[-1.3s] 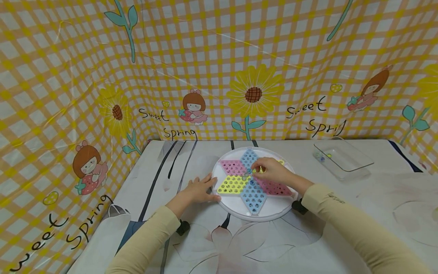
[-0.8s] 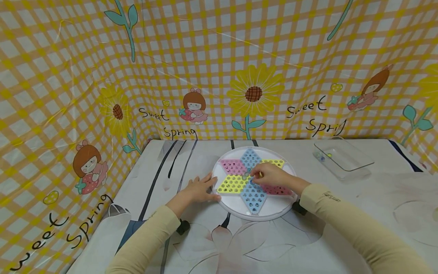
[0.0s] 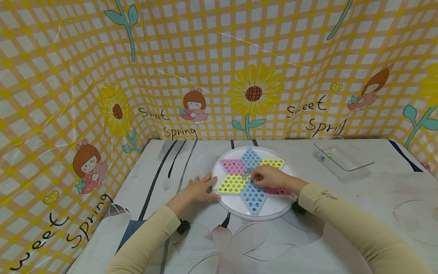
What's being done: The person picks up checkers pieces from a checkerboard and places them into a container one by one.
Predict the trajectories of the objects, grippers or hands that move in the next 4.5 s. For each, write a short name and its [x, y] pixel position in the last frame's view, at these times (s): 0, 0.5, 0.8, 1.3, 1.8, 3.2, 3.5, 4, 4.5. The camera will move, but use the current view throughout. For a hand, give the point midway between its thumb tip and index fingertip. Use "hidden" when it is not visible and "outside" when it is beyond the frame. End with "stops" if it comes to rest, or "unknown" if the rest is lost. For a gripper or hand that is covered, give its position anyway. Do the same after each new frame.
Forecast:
dark blue marble: [252, 180] [254, 172] [258, 167] [265, 162] [278, 157] [321, 149] [330, 147] [340, 149] [343, 151]
right hand: [264, 182] [265, 173] [269, 170] [276, 164] [289, 159] [331, 151] [339, 150] [348, 151] [352, 153]

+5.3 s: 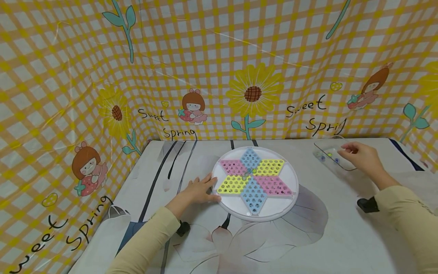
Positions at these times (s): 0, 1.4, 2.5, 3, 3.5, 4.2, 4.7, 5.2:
right hand: [349, 150] [282, 153] [266, 160] [262, 159] [264, 165] [265, 170] stops

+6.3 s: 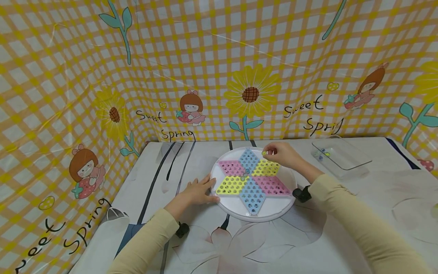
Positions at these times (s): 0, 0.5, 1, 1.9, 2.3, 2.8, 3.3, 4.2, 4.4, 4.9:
yellow-green marble: [265, 153] [283, 150] [294, 147] [319, 145] [329, 145] [334, 147] [336, 150] [326, 157] stops
right hand: [275, 155] [293, 151] [304, 148] [328, 145] [337, 145] [342, 148] [345, 151] [334, 144] [324, 142] [297, 145]

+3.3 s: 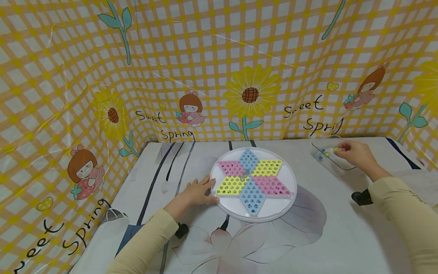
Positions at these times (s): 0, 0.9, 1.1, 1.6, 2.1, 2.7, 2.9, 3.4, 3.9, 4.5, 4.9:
yellow-green marble: [336, 149] [325, 157] stops
right hand: [345, 151] [334, 144] [324, 142] [297, 145] [275, 153] [260, 159] [258, 160] [257, 164] [257, 170] stops

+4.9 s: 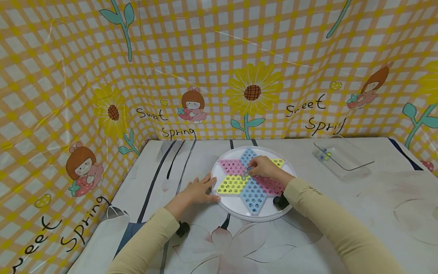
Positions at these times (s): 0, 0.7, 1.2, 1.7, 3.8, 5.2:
light blue marble: [249, 168] [256, 158] [268, 150] [287, 147] [337, 150] hidden
right hand: [260, 170] [266, 159] [279, 151] [296, 148] [345, 151] [335, 145]

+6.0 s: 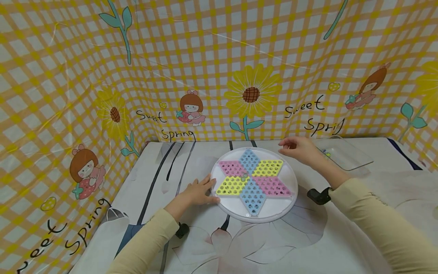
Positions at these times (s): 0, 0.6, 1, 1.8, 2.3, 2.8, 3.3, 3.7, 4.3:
clear glass marble: [245, 176] [245, 176] [245, 176] [245, 176] [245, 174] [245, 174] [245, 169] [250, 163] [258, 158]
right hand: [290, 149] [267, 157] [261, 160] [257, 169] [257, 174] [257, 175] [257, 171] [260, 164] [268, 161]

